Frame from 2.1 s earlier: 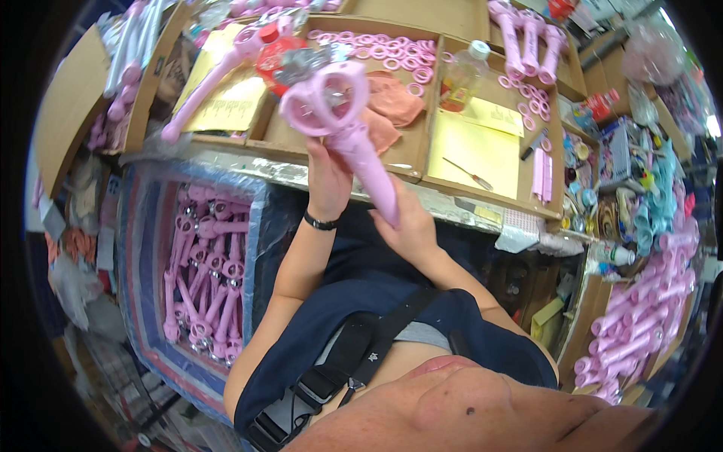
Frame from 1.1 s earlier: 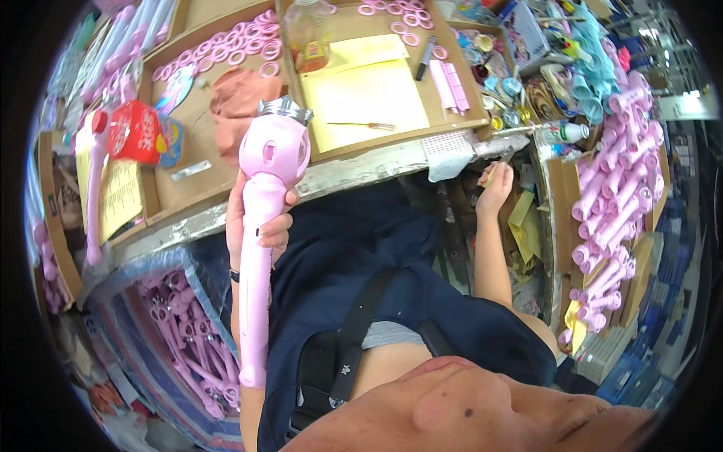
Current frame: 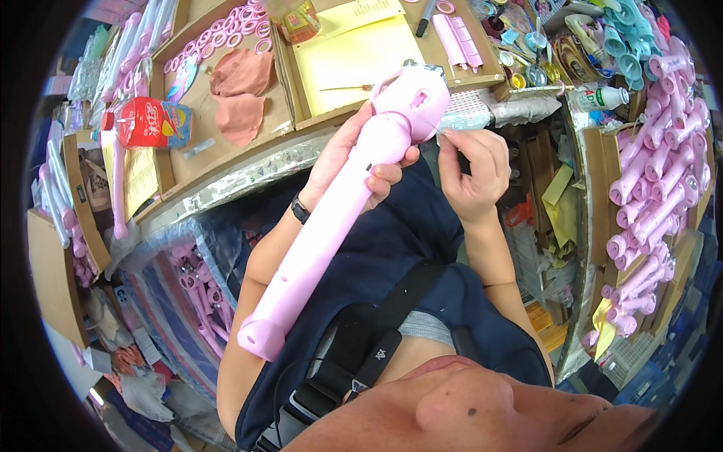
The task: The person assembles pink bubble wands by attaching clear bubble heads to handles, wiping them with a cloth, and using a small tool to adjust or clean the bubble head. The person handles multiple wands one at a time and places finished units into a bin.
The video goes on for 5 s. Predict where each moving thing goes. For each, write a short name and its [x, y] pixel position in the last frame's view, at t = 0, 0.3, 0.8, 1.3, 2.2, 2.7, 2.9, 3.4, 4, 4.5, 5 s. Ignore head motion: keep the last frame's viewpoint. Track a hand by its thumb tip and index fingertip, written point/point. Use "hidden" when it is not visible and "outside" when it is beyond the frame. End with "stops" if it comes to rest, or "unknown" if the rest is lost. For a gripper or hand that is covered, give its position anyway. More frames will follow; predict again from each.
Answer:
pink bubble wand with silver crown: [352, 190] [352, 199] [298, 154] [227, 175] [241, 188] [233, 195] [239, 184] [241, 183] [249, 182] [242, 188] [232, 196]
small screwdriver: [350, 87] [350, 87] [350, 87] [350, 87] [281, 156] [288, 153] [282, 155] [274, 156] [305, 144] [290, 162] [275, 176]
thin metal blade: [438, 134] [443, 119] [402, 126] [357, 127] hidden hidden hidden hidden hidden hidden [337, 135]
left hand: [365, 105]/[421, 136] [361, 105]/[413, 131] [286, 92]/[338, 100] [191, 158]/[230, 134] [203, 156]/[235, 135] [194, 154]/[233, 129] [201, 153]/[233, 135] [220, 155]/[224, 132] [262, 168]/[218, 140] [246, 173]/[221, 139] [202, 193]/[229, 161]
right hand: [447, 142]/[452, 135] [445, 131]/[447, 127] [418, 133]/[418, 129] [378, 131]/[373, 123] [305, 157]/[285, 149] [311, 160]/[300, 152] [304, 162]/[289, 153] [291, 161]/[275, 154] [313, 146]/[315, 143] [291, 173]/[293, 158] [283, 188]/[287, 174]

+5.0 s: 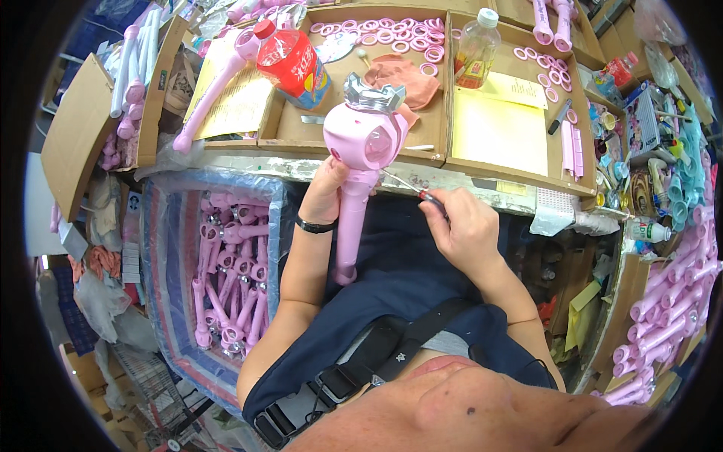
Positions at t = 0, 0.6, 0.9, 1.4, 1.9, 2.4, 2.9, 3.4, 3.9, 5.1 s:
pink bubble wand with silver crown: [358, 184] [352, 191] [360, 195] [363, 197] [368, 200] [369, 204] [334, 162] [377, 151] [361, 170] [345, 171]
small screwdriver: [417, 190] [420, 189] [420, 187] [427, 190] [431, 190] [430, 195] [458, 181] hidden hidden [481, 143]
left hand: [338, 165]/[366, 151] [331, 144]/[369, 146] [342, 147]/[375, 151] [347, 151]/[376, 153] [364, 160]/[379, 152] [400, 197]/[371, 138] [346, 166]/[341, 106] [384, 162]/[380, 128] [284, 152]/[343, 109] [310, 139]/[349, 136]
right hand: [425, 204]/[436, 194] [432, 202]/[439, 194] [432, 199]/[439, 191] [438, 202]/[445, 193] [441, 199]/[447, 192] [445, 203]/[438, 207] [440, 212]/[458, 204] [393, 235]/[419, 221] [414, 230]/[429, 221] [662, 117]/[664, 118]

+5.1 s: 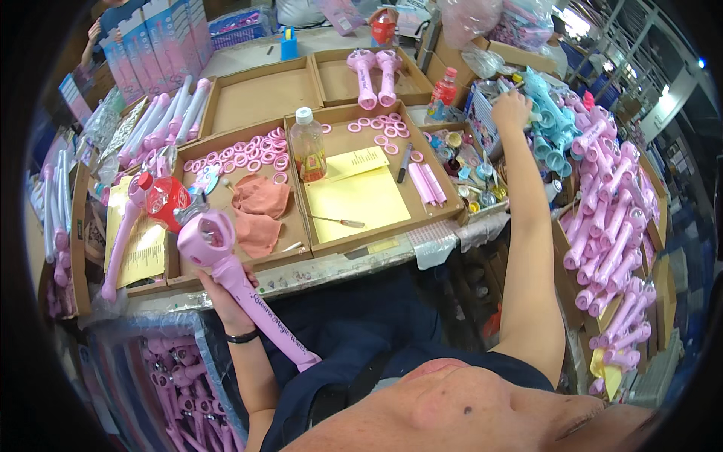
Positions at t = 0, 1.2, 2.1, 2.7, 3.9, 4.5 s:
pink bubble wand with silver crown: [239, 288] [276, 272] [296, 265] [373, 272] [398, 277] [397, 279]
red utility knife: hidden hidden [481, 197] [448, 290] [459, 287] [455, 279]
left hand: [203, 269]/[232, 258] [236, 257]/[283, 238] [269, 261]/[306, 259] [377, 302]/[379, 276] [403, 302]/[401, 281] [403, 303]/[401, 281]
right hand: [500, 101]/[503, 101] [498, 98]/[507, 92] [517, 172]/[518, 160] [447, 287]/[437, 286] [451, 284]/[457, 282] [444, 278]/[452, 277]

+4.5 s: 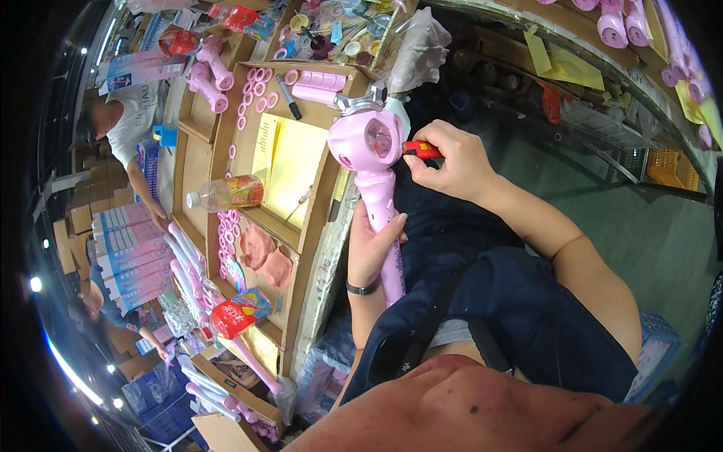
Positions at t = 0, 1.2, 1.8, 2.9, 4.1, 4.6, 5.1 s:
pink bubble wand with silver crown: [377, 201] [321, 244] [336, 329] [325, 289] stops
thin metal blade: [334, 212] [334, 212] [334, 212] [359, 198] [250, 270] [246, 270] [260, 284]
red utility knife: [424, 149] [372, 14] outside hidden hidden hidden hidden
left hand: [402, 218]/[386, 195] [341, 262]/[334, 226] [351, 330]/[339, 314] [319, 292]/[327, 277] [318, 298]/[330, 275] stops
right hand: [409, 164]/[420, 149] [373, 23]/[372, 11] outside [374, 182]/[358, 181] [267, 250]/[264, 250] [272, 249]/[269, 248] [277, 254]/[274, 254]

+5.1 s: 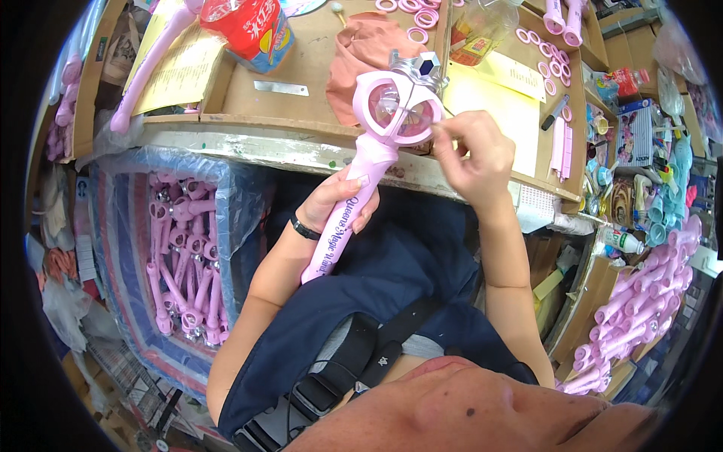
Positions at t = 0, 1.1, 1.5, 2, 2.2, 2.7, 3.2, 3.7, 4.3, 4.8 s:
pink bubble wand with silver crown: [364, 175] [360, 174] [361, 174] [362, 174] [375, 202] [238, 194] [255, 190] [244, 210] [261, 211] [247, 191]
thin metal blade: [429, 128] [424, 123] [481, 85] [454, 188] stops
left hand: [354, 179]/[380, 181] [345, 175]/[381, 182] [347, 177]/[378, 179] [358, 177]/[384, 166] [366, 207]/[378, 187] [216, 216]/[239, 159] [226, 214]/[221, 151] [243, 233]/[210, 168] [247, 234]/[219, 170] [235, 211]/[218, 162]
right hand: [440, 124]/[447, 126] [438, 127]/[449, 131] [478, 119]/[491, 120] [444, 193]/[467, 167] [416, 171]/[433, 115] [507, 76]/[517, 60] [511, 73]/[513, 60] [514, 76]/[511, 58] [516, 73]/[515, 62] [579, 107]/[590, 96]

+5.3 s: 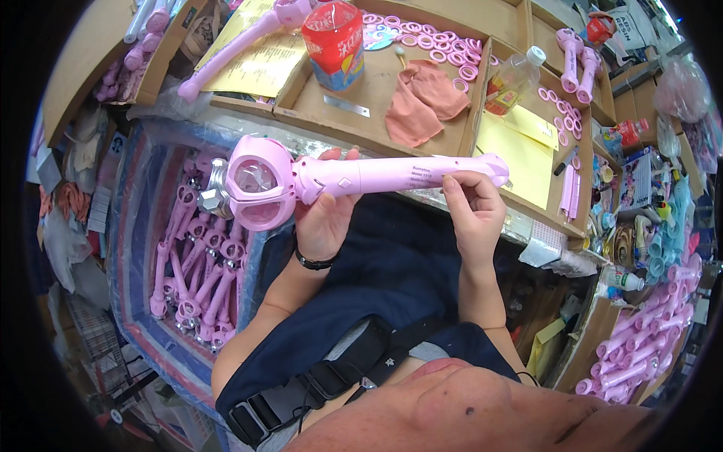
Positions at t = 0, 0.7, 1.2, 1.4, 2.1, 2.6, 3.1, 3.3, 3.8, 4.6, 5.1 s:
pink bubble wand with silver crown: [342, 177] [342, 178] [346, 181] [323, 172] [392, 88] [590, 19] [552, 40] stops
pink bubble wand with silver crown: hidden hidden hidden hidden hidden hidden hidden [231, 228] [273, 221] [251, 158] [390, 134]
salmon-orange cloth: [423, 103] [423, 103] [423, 103] [423, 103] [423, 103] [423, 103] [423, 103] [423, 103] [423, 103] [443, 86] [478, 89]
left hand: [329, 192]/[311, 151] [335, 196]/[308, 148] [341, 203]/[313, 150] [318, 199]/[294, 132] [406, 98]/[429, 140] [347, 196]/[354, 194] [228, 244]/[239, 235] [235, 238]/[241, 240] [282, 195]/[287, 198] [286, 277]/[274, 236] [382, 220]/[380, 198]
right hand: [446, 181]/[448, 174] [446, 181]/[446, 176] [429, 187]/[456, 170] [451, 189]/[488, 155] [401, 230]/[404, 204] [594, 76]/[575, 77] [557, 58]/[554, 62] [582, 95]/[572, 103] [610, 173]/[615, 158] [462, 78]/[464, 75] [527, 27]/[521, 24]

